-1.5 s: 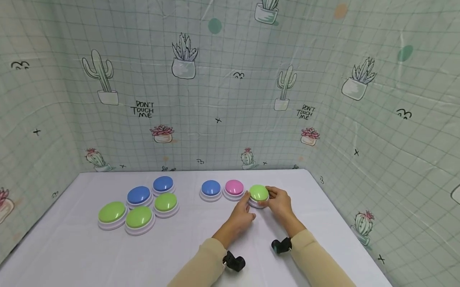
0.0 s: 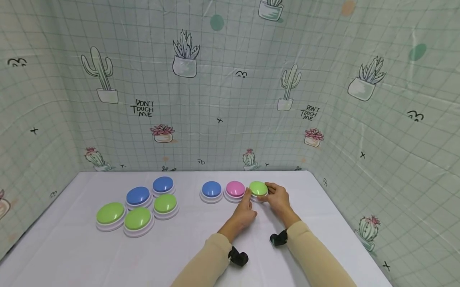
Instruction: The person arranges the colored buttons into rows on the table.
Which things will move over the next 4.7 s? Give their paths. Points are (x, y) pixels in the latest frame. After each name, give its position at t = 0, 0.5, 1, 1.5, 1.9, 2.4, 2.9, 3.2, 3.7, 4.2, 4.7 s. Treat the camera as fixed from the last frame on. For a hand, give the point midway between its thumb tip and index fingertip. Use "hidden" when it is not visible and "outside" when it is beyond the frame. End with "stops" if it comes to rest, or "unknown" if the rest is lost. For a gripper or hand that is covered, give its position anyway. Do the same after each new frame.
left hand: (254, 200) (254, 202) (254, 201) (256, 200) (257, 200) (254, 206) (241, 218) (229, 220) (189, 209) (146, 207) (138, 215)
right hand: (263, 189) (263, 190) (264, 190) (264, 191) (265, 191) (263, 191) (266, 196) (261, 203) (217, 205) (171, 215) (156, 221)

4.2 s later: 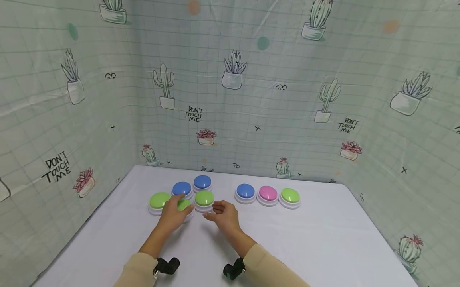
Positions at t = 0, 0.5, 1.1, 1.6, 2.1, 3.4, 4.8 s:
green push button: (184, 209) (182, 210) (184, 215) (185, 217) (187, 219) (226, 216) (281, 215)
left hand: (191, 199) (183, 205) (183, 213) (181, 217) (181, 220) (220, 215) (272, 215)
right hand: (211, 208) (198, 212) (193, 213) (192, 215) (194, 217) (231, 214) (286, 213)

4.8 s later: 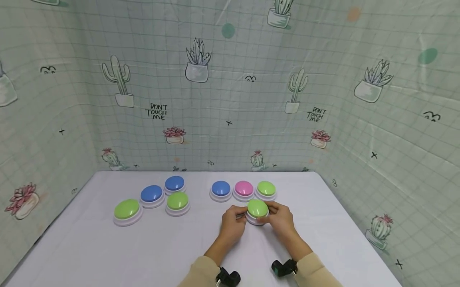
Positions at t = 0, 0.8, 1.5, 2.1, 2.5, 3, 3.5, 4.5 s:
green push button: (257, 211) (284, 209) (291, 198) (289, 194) stops
left hand: (248, 213) (275, 213) (286, 207) unknown
right hand: (262, 209) (289, 209) (296, 199) stops

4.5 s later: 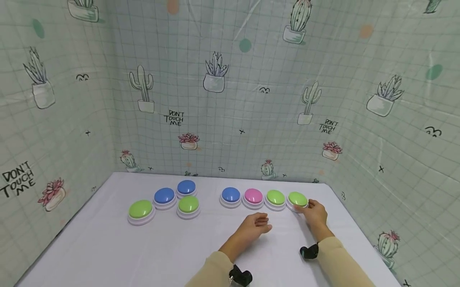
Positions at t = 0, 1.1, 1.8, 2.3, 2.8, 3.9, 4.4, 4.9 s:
green push button: (188, 206) (188, 207) (190, 205) (190, 206) (189, 206) (191, 211) (193, 215) (200, 218)
left hand: (271, 219) (187, 198) (184, 204) (185, 204) (185, 205) (187, 212) (190, 216) (197, 218)
right hand: (304, 202) (223, 191) (195, 204) (195, 204) (195, 204) (198, 210) (200, 214) (208, 216)

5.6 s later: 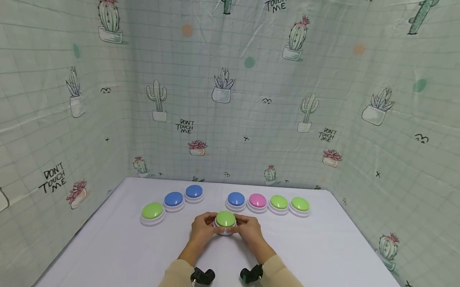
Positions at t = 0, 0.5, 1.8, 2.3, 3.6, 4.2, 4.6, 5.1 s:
green push button: (226, 222) (238, 221) (237, 218) stops
left hand: (224, 220) (236, 220) (234, 217) (232, 218) (202, 209) (157, 202) (153, 207) (160, 213)
right hand: (232, 220) (244, 220) (244, 218) (243, 218) (225, 207) (189, 216) (178, 221) (178, 220)

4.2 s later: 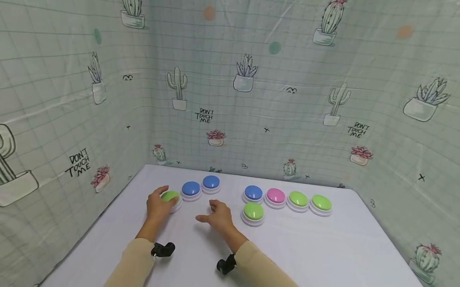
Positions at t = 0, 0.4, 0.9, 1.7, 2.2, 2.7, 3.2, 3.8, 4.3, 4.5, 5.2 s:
green push button: (171, 200) (170, 200) (175, 205) (190, 215) (198, 218) (210, 214) (230, 209) (257, 209) (276, 212) (280, 216) (281, 219)
left hand: (175, 191) (171, 196) (177, 203) (188, 215) (195, 217) (207, 212) (227, 207) (254, 206) (273, 210) (278, 213) (279, 217)
right hand: (206, 208) (195, 212) (195, 211) (197, 215) (203, 215) (216, 211) (237, 207) (264, 208) (281, 212) (285, 215) (286, 219)

